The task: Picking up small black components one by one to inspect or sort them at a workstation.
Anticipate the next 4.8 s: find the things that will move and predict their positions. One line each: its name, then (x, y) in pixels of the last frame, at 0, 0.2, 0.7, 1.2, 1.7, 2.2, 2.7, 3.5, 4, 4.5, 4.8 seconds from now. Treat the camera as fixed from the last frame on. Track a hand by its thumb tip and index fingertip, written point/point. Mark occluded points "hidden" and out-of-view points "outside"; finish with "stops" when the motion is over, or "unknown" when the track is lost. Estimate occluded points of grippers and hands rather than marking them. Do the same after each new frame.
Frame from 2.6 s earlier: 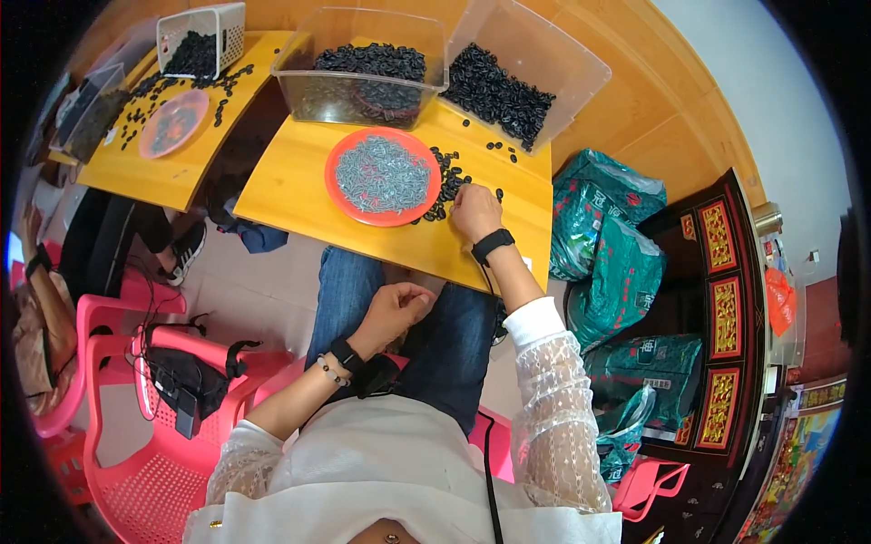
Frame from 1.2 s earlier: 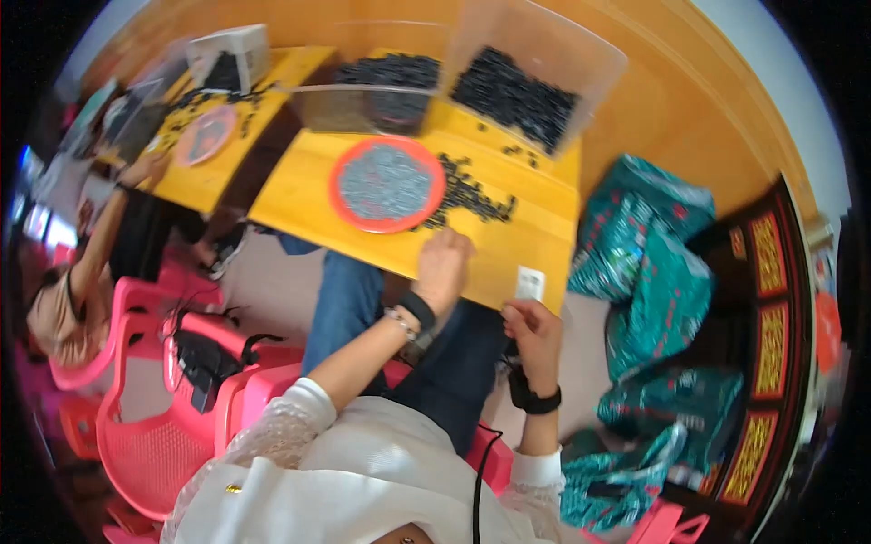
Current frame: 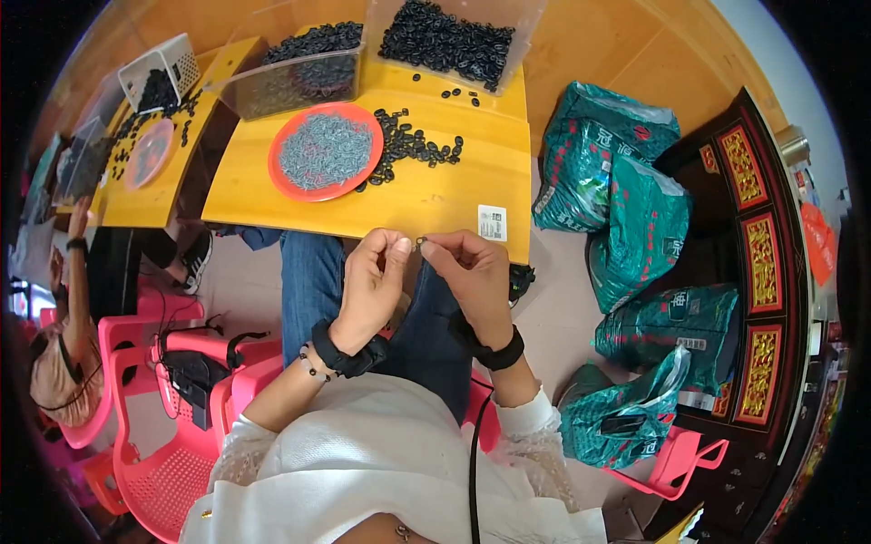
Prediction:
small black plastic plunger: (421, 241) (421, 243) (421, 249) (427, 244) (480, 249) (480, 253) (481, 257) (444, 245) (419, 238) (426, 239) (431, 240)
black oval plastic housing: hidden hidden hidden hidden hidden hidden hidden (391, 212) (393, 233) (407, 239) (408, 241)
left hand: (405, 242)/(405, 251) (410, 246)/(406, 252) (410, 249)/(407, 253) (391, 243)/(410, 250) (405, 208)/(401, 185) (400, 200)/(397, 184) (402, 201)/(402, 198) (377, 209)/(390, 207) (381, 228)/(397, 223) (392, 235)/(406, 230) (394, 238)/(407, 234)
right hand: (431, 248)/(429, 242) (431, 251)/(429, 245) (428, 256)/(426, 252) (433, 253)/(432, 245) (486, 255)/(484, 247) (487, 255)/(483, 253) (487, 259)/(483, 253) (451, 252)/(449, 243) (427, 245)/(426, 235) unknown

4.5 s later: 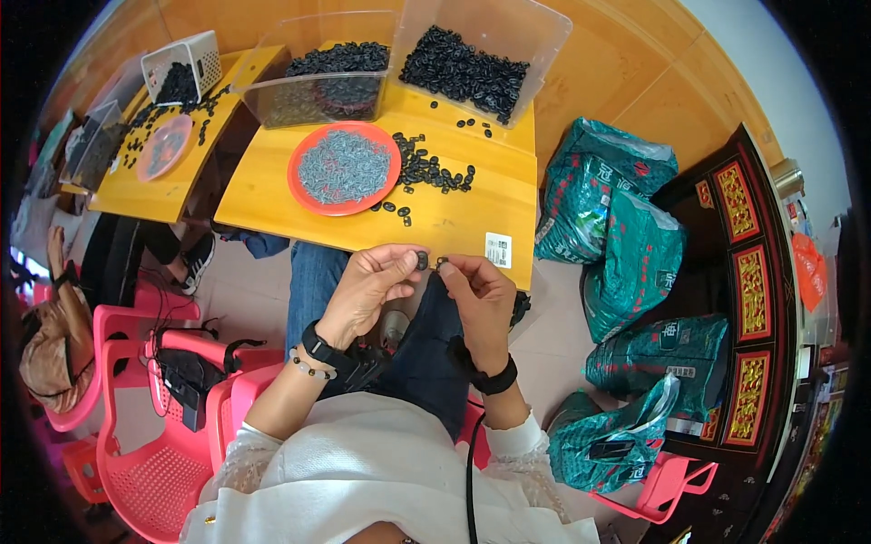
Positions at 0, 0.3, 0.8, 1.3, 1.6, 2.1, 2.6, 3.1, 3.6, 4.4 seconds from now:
black oval plastic housing: (422, 260) (423, 262) (427, 270) (438, 274) (444, 277) (434, 284) (439, 298) (441, 308) (443, 311) (435, 307)
left hand: (409, 255)/(421, 252) (411, 258)/(422, 256) (417, 265)/(426, 263) (433, 270)/(444, 272) (436, 266)/(445, 268) (420, 278)/(435, 282) (422, 289)/(434, 305) (428, 298)/(437, 314) (433, 302)/(439, 315) (427, 298)/(430, 316)

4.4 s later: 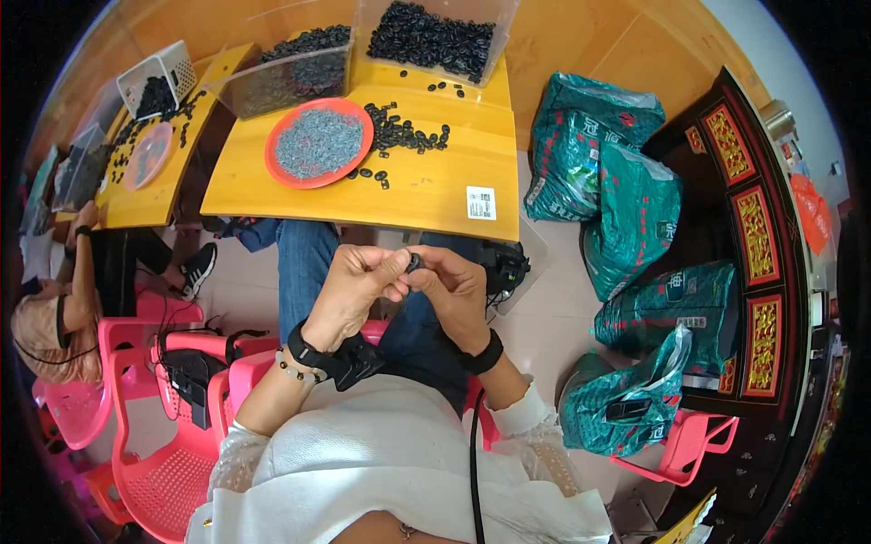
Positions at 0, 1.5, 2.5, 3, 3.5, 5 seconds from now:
black oval plastic housing: (414, 261) (401, 252) (393, 230) (388, 214) (334, 144) hidden
left hand: (404, 252)/(411, 272) (385, 243)/(397, 259) (379, 230)/(396, 242) (385, 243)/(402, 246) (363, 237)/(379, 237) (374, 245)/(383, 239)
right hand: (412, 276)/(407, 251) (424, 255)/(418, 243) (396, 237)/(396, 224) (389, 218)/(387, 209) (341, 135)/(333, 136) (391, 189)/(400, 183)

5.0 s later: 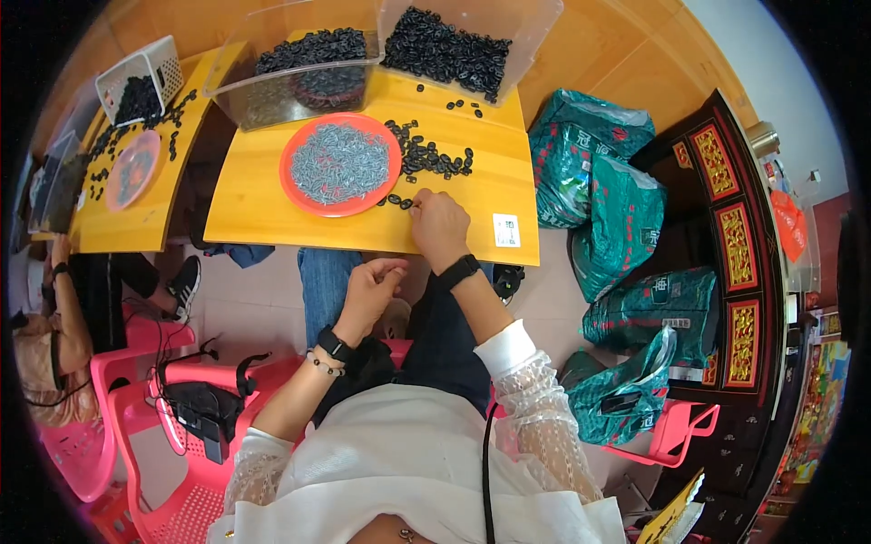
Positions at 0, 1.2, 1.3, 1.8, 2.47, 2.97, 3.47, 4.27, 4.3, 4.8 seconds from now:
small black plastic plunger: hidden (492, 252) (489, 255) (489, 258) (461, 254) (463, 265) stops
left hand: (401, 271)/(408, 265) (436, 218)/(433, 208) (436, 215)/(432, 206) (432, 213)/(429, 211) (439, 256)/(431, 260) (445, 265)/(438, 267) (449, 268)/(440, 268) (445, 270)/(437, 270) stops
right hand: (414, 212)/(422, 206) (492, 260)/(489, 255) (489, 263)/(487, 258) (487, 265)/(482, 260) (466, 260)/(458, 255) (468, 270)/(461, 264) (469, 273)/(463, 269) stops

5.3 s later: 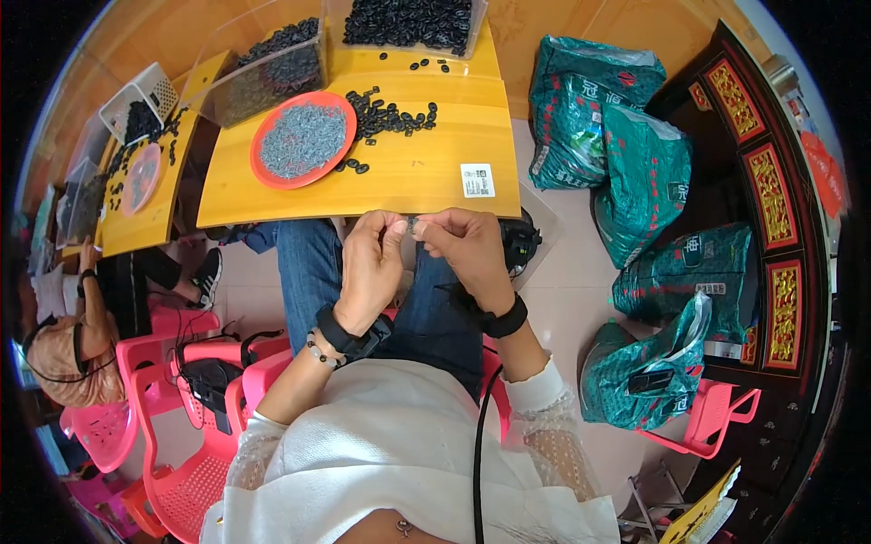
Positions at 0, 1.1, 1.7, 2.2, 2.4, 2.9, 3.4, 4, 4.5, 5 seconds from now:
small black plastic plunger: (414, 222) (433, 221) (432, 221) (443, 228) (426, 224) (422, 222) (419, 228) stops
black oval plastic housing: (362, 169) (367, 174) (392, 199) (419, 225) (397, 219) (396, 230) (397, 234) stops
left hand: (400, 224)/(398, 229) (372, 180)/(364, 173) (392, 201)/(393, 203) (410, 217)/(412, 211) (403, 230)/(399, 207) (403, 251)/(398, 220) stops
right hand: (420, 228)/(419, 226) (442, 225)/(435, 221) (445, 224)/(442, 220) (449, 225)/(447, 225) (437, 225)/(435, 224) (430, 226)/(426, 224) (427, 233)/(423, 228) (425, 237)/(420, 232) stops

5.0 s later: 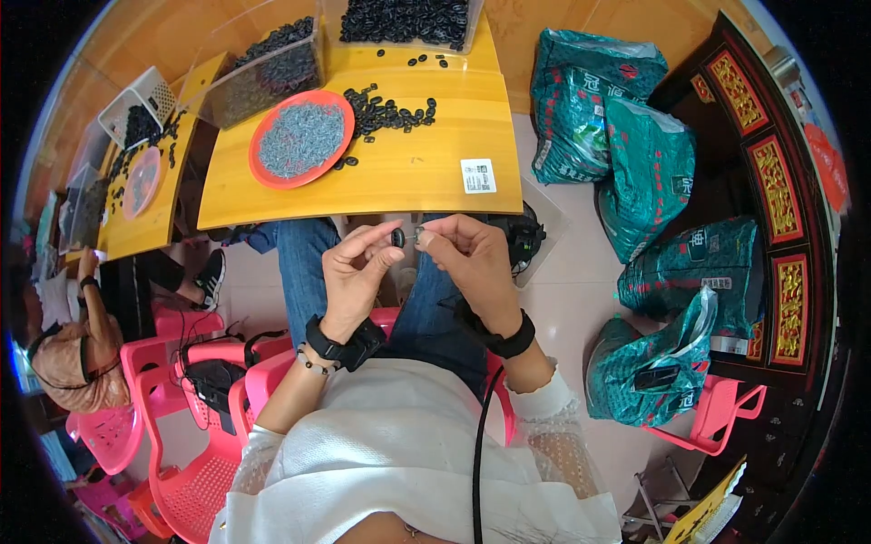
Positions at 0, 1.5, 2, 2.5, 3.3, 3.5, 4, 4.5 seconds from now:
small black plastic plunger: (419, 233) (402, 224) (419, 212) (429, 223) (424, 227) (420, 230) (419, 233) (412, 237)
black oval plastic housing: (397, 237) (400, 231) (415, 214) (425, 226) (401, 235) stops
left hand: (405, 255)/(398, 223) (388, 219)/(404, 221) (409, 219)/(420, 201) (418, 242)/(423, 209) (397, 250)/(400, 224) stops
right hand: (425, 239)/(423, 234) (409, 228)/(406, 226) (427, 212)/(420, 213) (439, 221)/(428, 222) (431, 230)/(428, 230) (427, 233)/(425, 231) (424, 237)/(425, 234) (418, 240)/(417, 238)

